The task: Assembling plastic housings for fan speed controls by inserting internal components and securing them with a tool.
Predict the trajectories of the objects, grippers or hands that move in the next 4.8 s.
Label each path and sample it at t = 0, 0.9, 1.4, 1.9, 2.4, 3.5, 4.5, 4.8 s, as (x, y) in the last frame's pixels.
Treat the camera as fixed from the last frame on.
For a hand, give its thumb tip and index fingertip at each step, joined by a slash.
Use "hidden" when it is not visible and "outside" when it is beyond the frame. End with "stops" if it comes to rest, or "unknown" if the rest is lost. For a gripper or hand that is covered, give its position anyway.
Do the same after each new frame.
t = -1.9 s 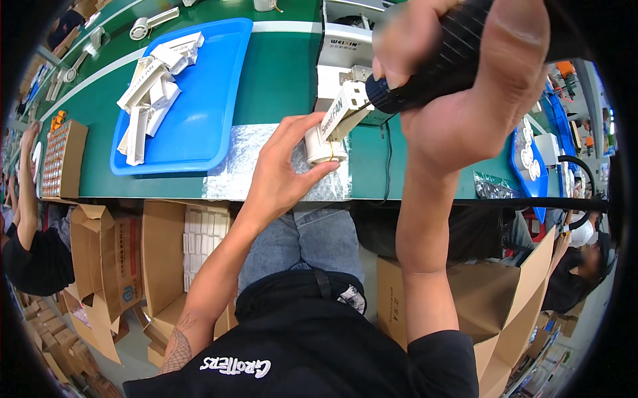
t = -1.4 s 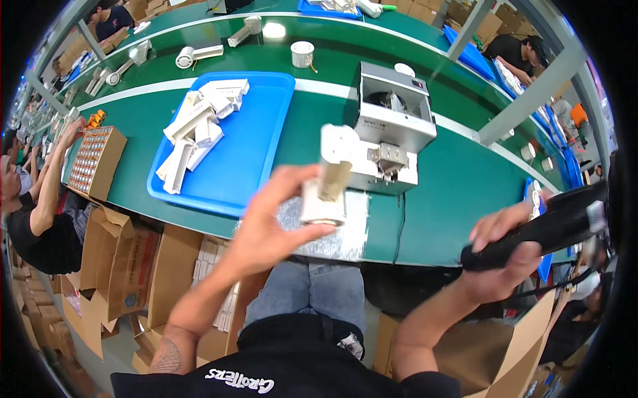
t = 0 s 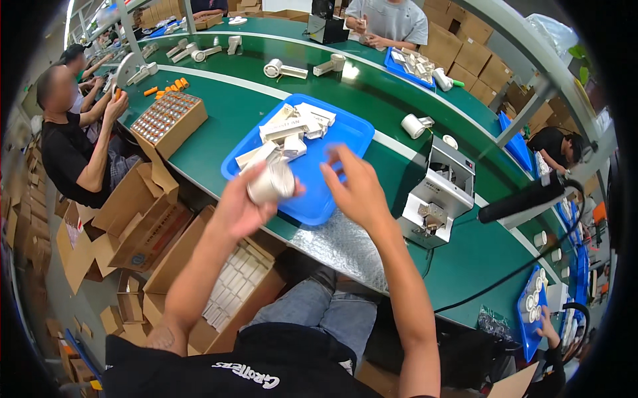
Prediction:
white round fan head: (271, 184) (370, 260) (380, 261) (381, 263) (385, 281) (379, 269) stops
white Speed FAN handle: hidden (432, 230) (442, 258) (438, 255) (420, 273) (407, 272) (398, 284) (398, 278)
left hand: (259, 158)/(286, 161) (385, 249)/(388, 256) (398, 254)/(399, 257) (395, 258)/(396, 258) (390, 299)/(400, 262) (386, 291)/(399, 256) (380, 294)/(397, 266) (377, 293)/(395, 265)
right hand: (326, 174)/(330, 154) (448, 233)/(451, 219) (463, 259)/(466, 250) (459, 255)/(461, 246) (417, 278)/(439, 248) (394, 277)/(414, 250) (371, 309)/(376, 304) (496, 231)/(518, 224)

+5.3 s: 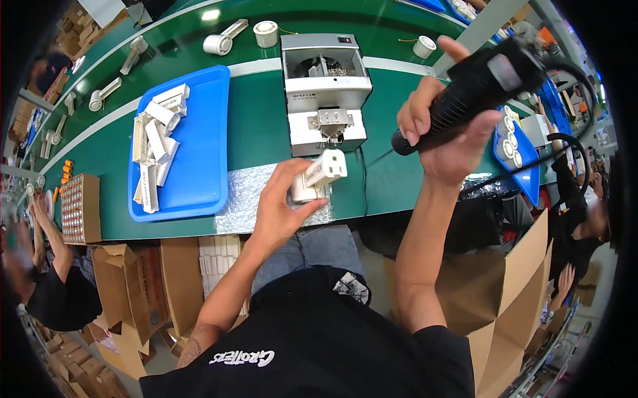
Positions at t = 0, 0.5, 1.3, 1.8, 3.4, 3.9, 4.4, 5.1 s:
black electric screwdriver: (469, 92) (422, 41) (449, 39) (472, 87) (445, 46) (439, 69) (447, 76) (498, 76)
white Speed FAN handle: (325, 169) (308, 156) (310, 156) (312, 154) (312, 154) (313, 153) (315, 153) (309, 153)
left hand: (324, 202)/(311, 165) (317, 194)/(300, 158) (321, 192)/(303, 158) (323, 190)/(302, 155) (323, 190)/(302, 154) (323, 189)/(302, 154) (323, 188)/(305, 152) (321, 188)/(299, 154)
right hand: (503, 121)/(436, 49) (469, 36)/outside (516, 56)/outside (549, 126)/(408, 10) (493, 55)/(403, 0) (468, 138)/(364, 26) (469, 157)/(372, 31) (570, 131)/(463, 5)

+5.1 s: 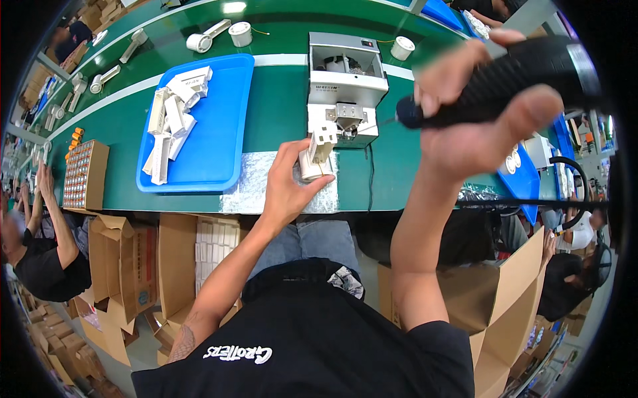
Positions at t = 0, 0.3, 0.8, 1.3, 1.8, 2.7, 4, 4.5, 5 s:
black electric screwdriver: (498, 85) (448, 45) (483, 89) (441, 67) (433, 82) (442, 66) stops
white round fan head: (316, 166) (315, 166) (315, 166) (314, 166) (316, 167) (272, 38) (242, 46) stops
white Speed FAN handle: (322, 142) (320, 144) (324, 141) (323, 142) (326, 143) (281, 12) (255, 27) stops
white round fan head: (240, 34) (240, 34) (240, 34) (240, 34) (240, 34) (240, 34) (195, 261) (276, 169) (293, 175)
white Speed FAN handle: hidden hidden hidden hidden hidden hidden (190, 82) (344, 104) (338, 141)
left hand: (327, 179)/(310, 145) (327, 180)/(310, 145) (328, 179)/(312, 144) (327, 179)/(311, 143) (331, 179)/(316, 143) (290, 33)/(264, 31) (216, 210)/(232, 209) (299, 161)/(309, 167) (313, 176)/(320, 178)
right hand: (552, 117)/(468, 19) (487, 31)/(432, 9) (540, 123)/(439, 23) (470, 103)/(381, 29) (409, 127)/(371, 49) (411, 179)/(404, 176) (188, 93)/(203, 82) (337, 122)/(347, 88) (325, 164)/(335, 127)

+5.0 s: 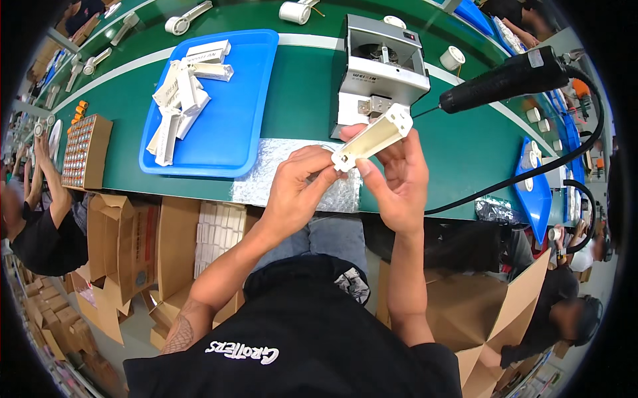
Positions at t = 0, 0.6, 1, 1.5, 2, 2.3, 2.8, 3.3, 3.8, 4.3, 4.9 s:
black electric screwdriver: (503, 81) (503, 81) (503, 81) (503, 81) (503, 81) (503, 81) (503, 81) (503, 81) (503, 81) (533, 126) (480, 77)
white round fan head: (321, 171) (325, 169) (324, 168) (323, 167) (322, 167) (323, 167) (329, 166) (324, 170) (325, 173) (330, 167) (336, 168)
white Speed FAN handle: (373, 137) (360, 160) (361, 173) (359, 173) (355, 182) (358, 172) (354, 153) (353, 150) (345, 158) (328, 140) (342, 146)
left hand: (338, 171)/(344, 174) (339, 193)/(335, 144) (338, 194)/(334, 147) unknown
right hand: (356, 161)/(371, 121) (351, 176)/(358, 142) (356, 185)/(355, 154) (357, 183)/(351, 153) (357, 186)/(351, 160) (351, 185)/(350, 155) (352, 191)/(359, 178) (330, 177)/(336, 159) (393, 196)/(391, 193) (530, 125)/(507, 83) (508, 29)/(473, 2)

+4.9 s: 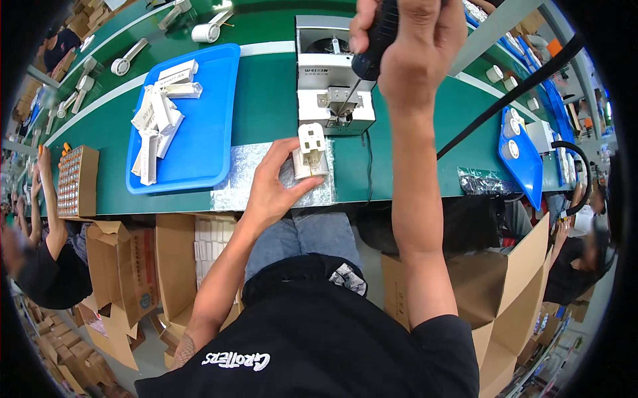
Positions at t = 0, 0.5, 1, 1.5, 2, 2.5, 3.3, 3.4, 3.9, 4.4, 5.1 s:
black electric screwdriver: (384, 30) (435, 82) (412, 58) (468, 56) (420, 13) (454, 69) (399, 35) (405, 37) (471, 11) (452, 20) (430, 54)
white Speed FAN handle: (312, 142) (327, 139) (329, 138) (327, 135) (316, 135) (322, 132) (318, 135) (318, 133) (313, 131) (315, 133) (319, 130)
right hand: outside (476, 75)/(421, 40) (464, 86)/(398, 4) (465, 66)/(423, 24) outside (505, 81)/(437, 52) (383, 81)/(372, 5) (386, 86)/(374, 9) (486, 15)/outside (467, 27)/outside (420, 99)/(386, 62)

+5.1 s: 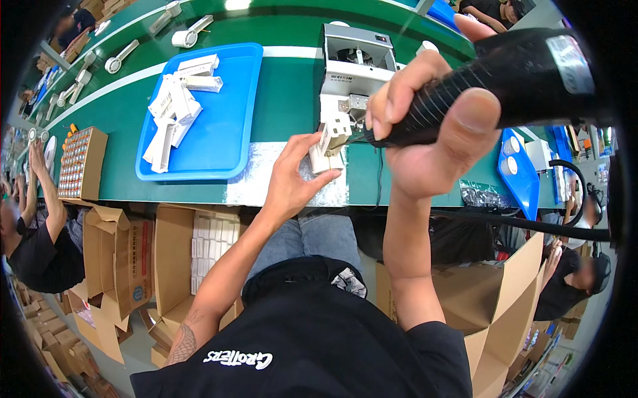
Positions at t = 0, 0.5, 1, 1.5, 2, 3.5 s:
black electric screwdriver: (488, 88) (467, 74) (495, 100) (482, 108) (483, 111) (486, 84)
white Speed FAN handle: (335, 134) (335, 134) (312, 128) (351, 138) (358, 138) (344, 130)
left hand: (335, 174)/(321, 136) (336, 175)/(322, 136) (325, 171)/(306, 134) (337, 183)/(335, 170) (338, 183)/(337, 173) (328, 168)/(324, 131)
right hand: (455, 111)/(426, 79) (443, 97)/(426, 18) (525, 122)/(472, 33) (508, 115)/(473, 59) (503, 117)/(471, 61) (463, 55)/(447, 32)

